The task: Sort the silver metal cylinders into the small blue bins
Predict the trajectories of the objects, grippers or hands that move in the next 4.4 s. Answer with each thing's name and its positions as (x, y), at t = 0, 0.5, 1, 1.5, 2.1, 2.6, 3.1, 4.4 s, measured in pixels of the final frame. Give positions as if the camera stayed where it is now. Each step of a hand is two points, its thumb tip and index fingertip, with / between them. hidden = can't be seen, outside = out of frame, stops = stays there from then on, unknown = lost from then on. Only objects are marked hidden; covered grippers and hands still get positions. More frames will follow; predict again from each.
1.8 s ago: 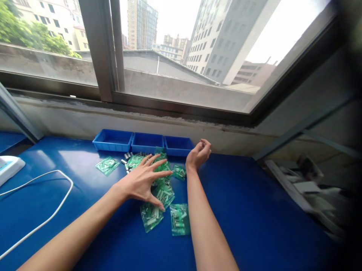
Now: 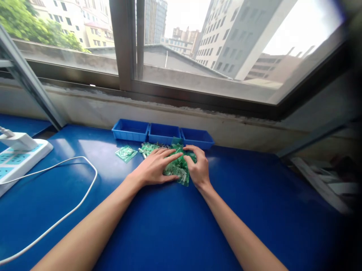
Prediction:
left hand: (177, 178)/(184, 154) (168, 154)/(172, 144) (170, 159)/(172, 151) (157, 146)/(157, 140) (159, 153)/(162, 146) (159, 150)/(161, 148) (164, 154)/(168, 151) (160, 145)/(154, 147)
right hand: (186, 156)/(183, 150) (177, 177)/(180, 148) (182, 156)/(184, 153) (166, 157)/(170, 140) (181, 150)/(179, 147) (189, 146)/(185, 145) (182, 148)/(183, 138) (197, 140)/(194, 146)

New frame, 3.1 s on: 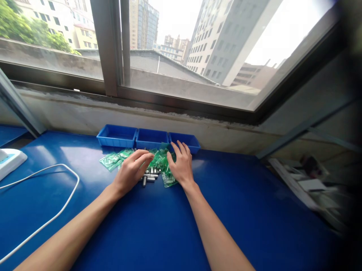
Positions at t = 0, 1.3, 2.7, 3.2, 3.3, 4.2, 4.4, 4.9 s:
green plastic parts bag: hidden (148, 154) (153, 160) (154, 157) (154, 157) (177, 143) stops
left hand: (150, 161)/(155, 157) (146, 151)/(141, 153) (149, 158)/(150, 156) (149, 153)/(146, 151) (149, 153)/(146, 151) (156, 169)/(162, 155) (157, 168)/(163, 159) (152, 155)/(151, 144)
right hand: (170, 153)/(171, 143) (183, 145)/(181, 151) (183, 145)/(184, 145) (161, 157)/(159, 156) (161, 158)/(160, 157) (183, 145)/(186, 144) (184, 145)/(183, 145) (176, 147)/(174, 147)

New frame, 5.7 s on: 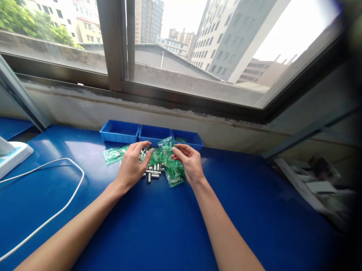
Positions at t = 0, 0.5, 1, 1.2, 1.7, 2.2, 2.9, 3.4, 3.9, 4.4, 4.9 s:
green plastic parts bag: (166, 147) (179, 139) (179, 139) (179, 139) (179, 139) (179, 139) hidden hidden hidden hidden hidden
green plastic parts bag: hidden (158, 157) (158, 150) (157, 148) (161, 153) (161, 153) (179, 138) (179, 138) (179, 138) hidden hidden
green plastic parts bag: hidden hidden hidden hidden hidden hidden hidden (149, 158) (159, 155) (185, 140) (180, 137)
left hand: (152, 152)/(152, 146) (156, 162)/(159, 153) (154, 153)/(158, 146) (152, 152)/(154, 151) (157, 150)/(153, 151) (155, 151)/(154, 151) (151, 158)/(154, 153) (155, 150)/(148, 155) (156, 149)/(156, 148) (174, 173)/(176, 162) (175, 178)/(179, 167)
right hand: (173, 149)/(175, 147) (187, 146)/(191, 143) (182, 146)/(182, 144) (182, 147)/(181, 144) (171, 149)/(169, 146) (165, 155)/(170, 146) (183, 145)/(185, 140) (171, 149)/(168, 148) (165, 153)/(165, 150) (188, 141)/(195, 140) (192, 146)/(194, 143)

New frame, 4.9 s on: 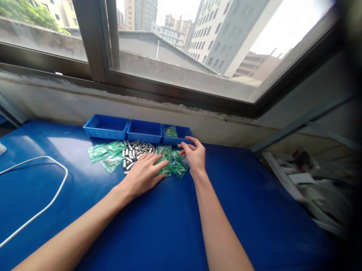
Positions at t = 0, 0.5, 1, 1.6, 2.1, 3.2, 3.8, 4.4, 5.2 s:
green plastic parts bag: hidden hidden (162, 148) (165, 151) (161, 148) (149, 153) (165, 140) (172, 133) (170, 132)
left hand: (164, 173)/(169, 162) (164, 170)/(169, 164) (146, 154)/(149, 150) (158, 170)/(159, 160) (158, 166)/(160, 167) (141, 150)/(141, 151) (151, 160)/(151, 148) (150, 154)/(150, 143) (152, 150)/(148, 144)
right hand: (182, 141)/(185, 138) (169, 161)/(179, 150) (164, 153)/(166, 152) (162, 149)/(176, 140) (165, 148)/(168, 139) (144, 161)/(147, 142) (165, 143)/(167, 147) (177, 130)/(180, 133) (158, 151)/(156, 146)

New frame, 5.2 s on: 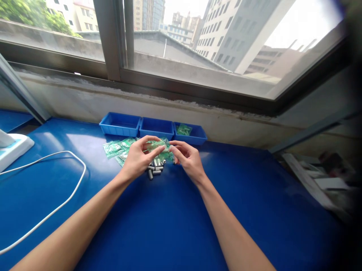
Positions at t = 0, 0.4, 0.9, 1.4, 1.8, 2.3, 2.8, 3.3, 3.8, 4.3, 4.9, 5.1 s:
green plastic parts bag: (161, 149) (163, 152) (177, 140) (186, 131) (186, 131) (186, 131) hidden hidden hidden hidden hidden hidden
green plastic parts bag: hidden hidden (163, 145) (164, 145) (164, 148) (168, 146) (183, 138) (186, 131) stops
green plastic parts bag: hidden hidden (171, 155) (171, 155) (171, 155) (171, 155) (171, 155) (173, 156) (172, 156) (169, 154) (167, 144) (170, 147)
left hand: (166, 148)/(161, 141) (165, 146)/(166, 141) (158, 145)/(159, 143) (161, 156)/(170, 147) (160, 151)/(165, 147) (164, 145)/(161, 147) (163, 150)/(165, 149) (170, 164)/(172, 153) (170, 162)/(174, 153) (169, 157)/(173, 153) (165, 147)/(166, 143) (168, 149)/(166, 141)
right hand: (171, 149)/(169, 144) (168, 153)/(168, 151) (182, 142)/(186, 142) (192, 137)/(191, 136) (184, 142)/(180, 142) (171, 147)/(169, 148) (186, 137)/(188, 141) (195, 135)/(193, 142) (180, 147)/(186, 158) (173, 159)/(177, 157) (177, 142)/(177, 147) (175, 144)/(174, 141)

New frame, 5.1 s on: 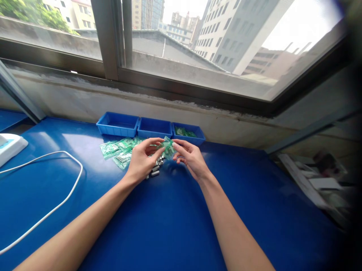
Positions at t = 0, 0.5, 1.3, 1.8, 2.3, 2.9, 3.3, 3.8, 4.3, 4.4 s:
green plastic parts bag: (168, 148) (183, 137) (185, 132) (185, 132) (185, 132) hidden hidden hidden hidden hidden
green plastic parts bag: hidden (156, 147) (159, 147) (164, 144) (165, 147) (186, 133) stops
green plastic parts bag: hidden hidden hidden hidden hidden hidden hidden (152, 142) (163, 143) (165, 145)
green plastic parts bag: hidden hidden hidden hidden hidden hidden hidden (149, 151) (156, 166) (156, 166)
left hand: (166, 149)/(164, 141) (155, 150)/(157, 144) (154, 148)/(158, 148) (163, 144)/(160, 143) (159, 141)/(158, 142) (149, 151)/(152, 143) (151, 146)/(160, 138) (154, 140)/(152, 136) (159, 141)/(154, 135) (160, 143)/(156, 137)
right hand: (174, 145)/(172, 142) (183, 139)/(191, 139) (183, 141)/(183, 142) (171, 145)/(169, 143) (167, 149)/(169, 150) (192, 133)/(195, 137) (193, 136)/(193, 134) (170, 144)/(168, 141) (167, 147)/(165, 144) (167, 148)/(167, 148)

